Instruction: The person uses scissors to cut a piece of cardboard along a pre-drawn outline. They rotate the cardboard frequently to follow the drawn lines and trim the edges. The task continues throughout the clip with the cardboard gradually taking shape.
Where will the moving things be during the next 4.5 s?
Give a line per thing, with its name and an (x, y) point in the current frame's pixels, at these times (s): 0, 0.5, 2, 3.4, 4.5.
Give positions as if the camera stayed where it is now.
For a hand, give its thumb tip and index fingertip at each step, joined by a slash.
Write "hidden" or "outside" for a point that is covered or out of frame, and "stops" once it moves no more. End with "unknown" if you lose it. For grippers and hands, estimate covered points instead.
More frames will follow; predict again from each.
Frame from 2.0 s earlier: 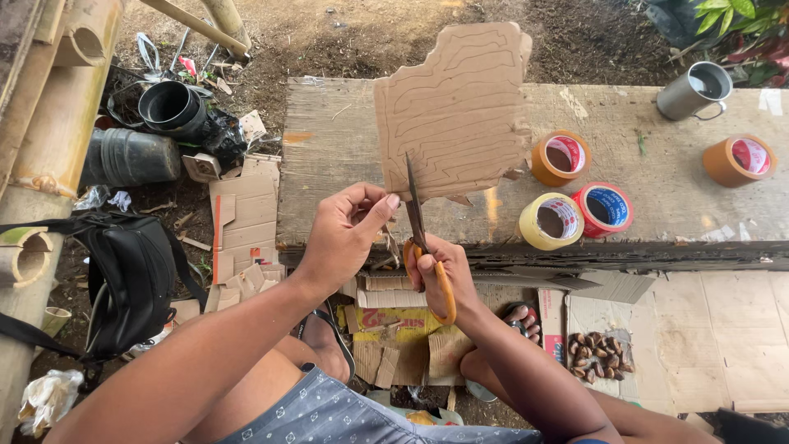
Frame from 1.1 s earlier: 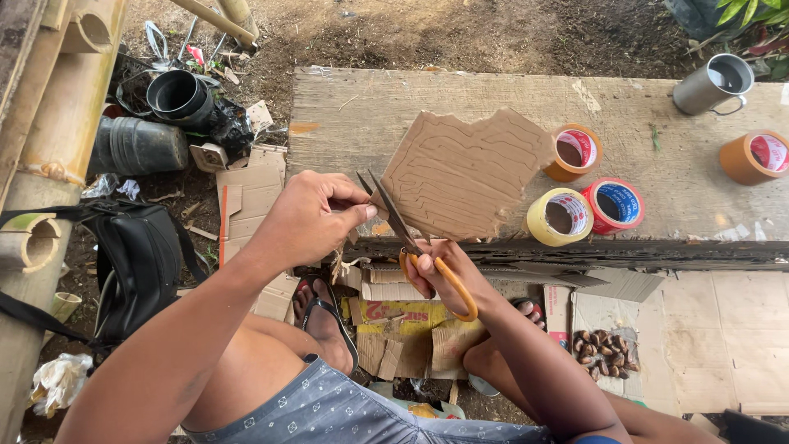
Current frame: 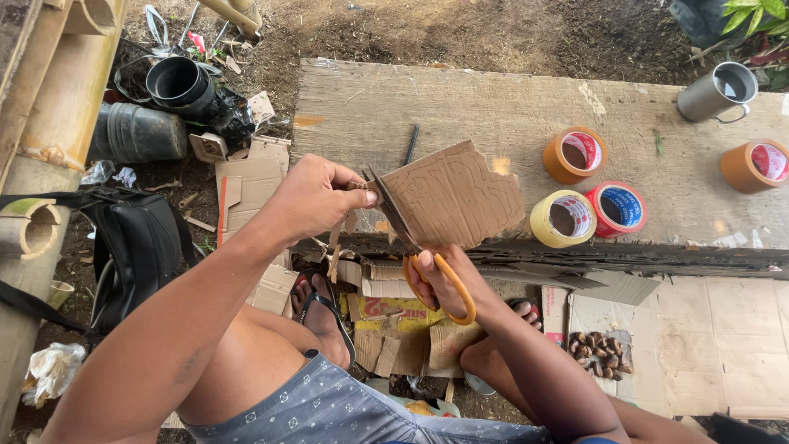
brown cardboard piece with drawn outline: (450, 195) (450, 190) (397, 130) (407, 139) (381, 136)
orange-handled scissors: (412, 247) (413, 244) (413, 244) (410, 253) (462, 220)
left hand: (370, 198)/(369, 199) (365, 177)/(370, 185) (345, 156)/(350, 164) (360, 167)/(356, 182) (406, 206)/(406, 197)
right hand: (423, 254)/(426, 286) (415, 252)/(427, 281) (435, 261)/(420, 281) (411, 277)/(437, 280) (479, 236)/(447, 253)

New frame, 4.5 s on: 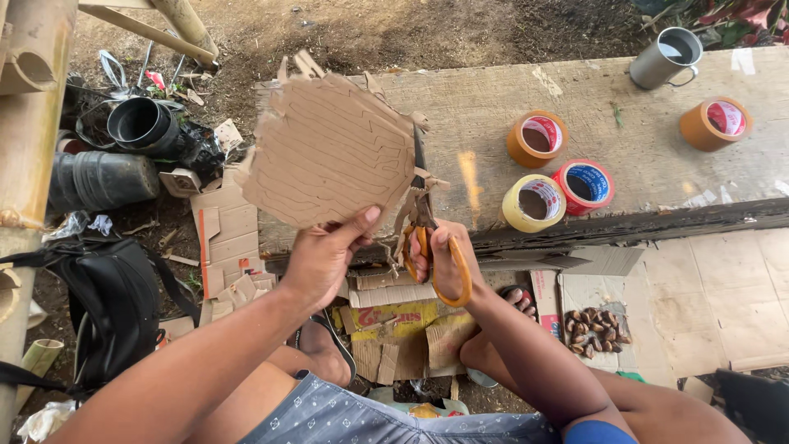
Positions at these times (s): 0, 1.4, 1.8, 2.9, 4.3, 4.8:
brown cardboard piece with drawn outline: (333, 148) (361, 193) (352, 177) (340, 146) (372, 126) (392, 141)
orange-handled scissors: (427, 220) (438, 218) (438, 214) (424, 221) (382, 242) (377, 240)
left hand: (369, 213)/(369, 204) (407, 242)/(417, 258) (397, 238)/(406, 257) (392, 214)/(395, 209) (320, 197)/(280, 130) (328, 208)/(293, 154)
right hand: (442, 233)/(419, 254) (443, 240)/(406, 254) (450, 239)/(420, 251) (448, 243)/(399, 249) (383, 246)/(395, 273) (391, 249)/(387, 279)

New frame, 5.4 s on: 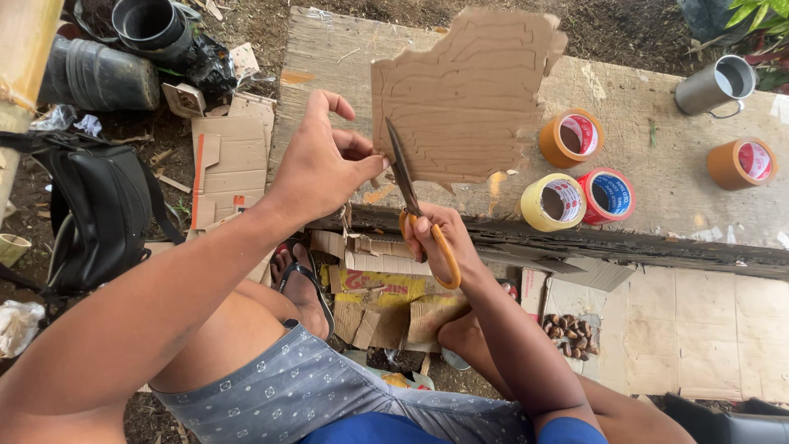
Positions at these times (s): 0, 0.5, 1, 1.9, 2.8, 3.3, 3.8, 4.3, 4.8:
brown cardboard piece with drawn outline: (461, 101) (454, 107) (447, 102) (402, 164) (395, 130) (414, 106) (442, 121) (436, 110) (445, 109)
orange-handled scissors: (414, 210) (416, 213) (418, 212) (398, 241) (392, 234) (400, 227) (409, 217) (411, 213) (414, 212)
left hand: (383, 161)/(350, 116) (380, 166)/(343, 123) (376, 143)/(362, 121) (354, 139)/(359, 124) (332, 109)/(337, 101) (332, 105)/(342, 82) (364, 137)/(367, 95) (360, 134)/(348, 96) (372, 138)/(366, 132)
right hand: (418, 221)/(415, 241) (419, 218)/(428, 245) (420, 219)/(430, 248) (414, 242)/(429, 284) (396, 240)/(414, 269) (403, 235)/(416, 262) (417, 231)/(417, 259) (415, 225)/(424, 255) (410, 223)/(422, 248)

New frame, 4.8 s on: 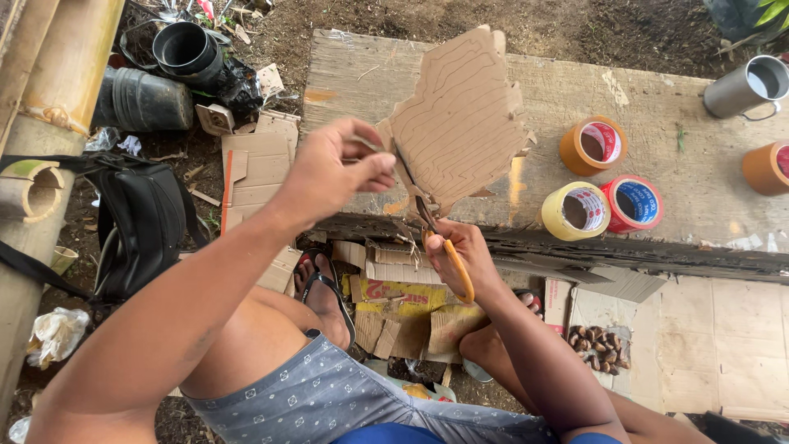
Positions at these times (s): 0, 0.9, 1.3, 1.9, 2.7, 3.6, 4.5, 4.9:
brown cardboard piece with drawn outline: (456, 121) (459, 123) (453, 121) (396, 164) (346, 36) (402, 109) (461, 92) (466, 95)
orange-handled scissors: (429, 222) (439, 225) (443, 228) (428, 256) (483, 228) (491, 241) (471, 221) (475, 224)
left hand: (385, 151)/(380, 145) (383, 155)/(384, 177) (375, 154)/(369, 183) (358, 158)/(353, 162) (311, 85)/(293, 40) (360, 128)/(367, 98) (396, 159)/(397, 129) (399, 163)/(399, 134)
right hand: (425, 233)/(438, 257) (429, 236)/(455, 256) (429, 241)/(463, 252) (422, 277)/(454, 267) (529, 266)/(499, 272) (473, 279)/(525, 256) (442, 264)/(485, 221) (447, 264)/(491, 213)

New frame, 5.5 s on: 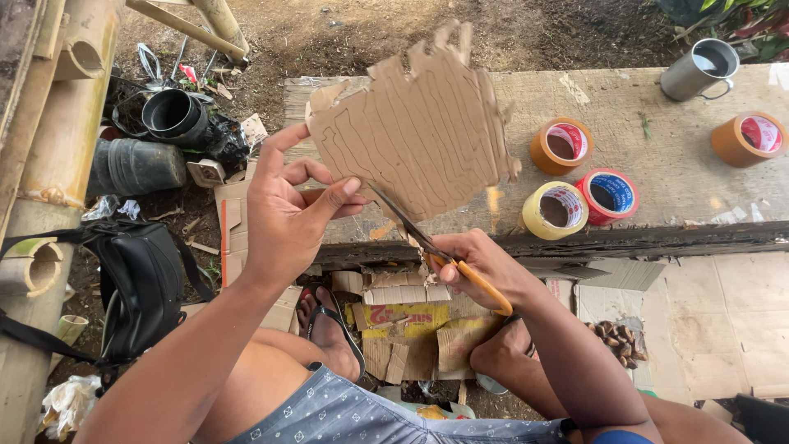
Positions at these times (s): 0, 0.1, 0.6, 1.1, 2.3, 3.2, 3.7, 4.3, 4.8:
brown cardboard piece with drawn outline: (413, 133) (414, 135) (398, 124) (412, 148) (426, 151) (423, 145) (404, 157) (402, 163) (399, 165)
orange-handled scissors: (425, 244) (425, 244) (430, 243) (422, 246) (413, 244) (404, 238) stops
left hand: (352, 182)/(320, 129) (345, 178)/(325, 134) (340, 175)/(322, 160) (360, 190)/(345, 177) (383, 198)/(391, 194) (371, 178)/(364, 191) (354, 186)/(361, 196) (342, 182)/(345, 199) (340, 181)/(342, 204)
right hand: (447, 276)/(454, 276) (447, 274)/(452, 277) (446, 270)/(446, 278) (443, 270)/(426, 272) (405, 261)/(416, 264) (422, 245)/(409, 274) (413, 242)/(420, 278) (410, 242)/(425, 276) (414, 245)/(426, 279)

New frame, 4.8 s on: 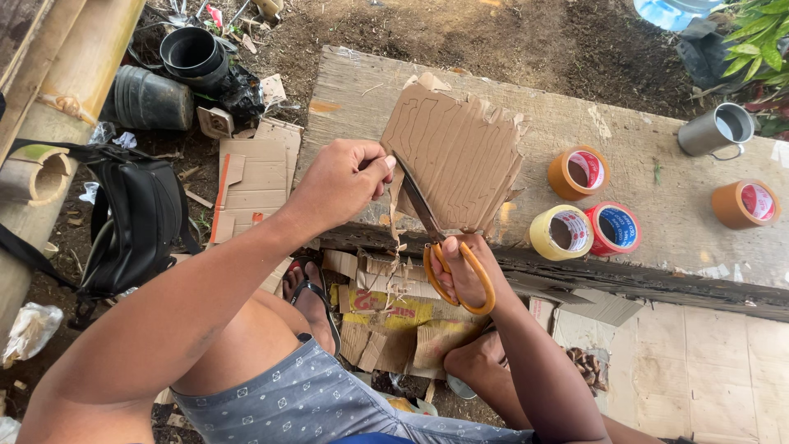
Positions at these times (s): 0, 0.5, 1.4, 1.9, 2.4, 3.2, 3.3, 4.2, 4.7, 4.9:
brown cardboard piece with drawn outline: (452, 157) (455, 161) (410, 126) (429, 133) (475, 147) (468, 191) (475, 186) (484, 166) (473, 172) (474, 172)
left hand: (391, 160)/(386, 183) (397, 165)/(392, 185) (387, 140)/(378, 147) (384, 137)/(376, 149) (401, 158)/(396, 173) (419, 196)/(411, 199) (421, 196)/(413, 199) (417, 188)/(408, 201) (415, 182)/(410, 195) (414, 180)/(412, 193)
right hand: (449, 238)/(445, 275) (453, 237)/(446, 274) (469, 243)/(441, 285) (474, 265)/(455, 289) (455, 268)/(436, 273) (452, 265)/(426, 262) (451, 263)/(425, 260) (432, 254)/(433, 262) (442, 255)/(438, 268) (436, 250)/(435, 267)

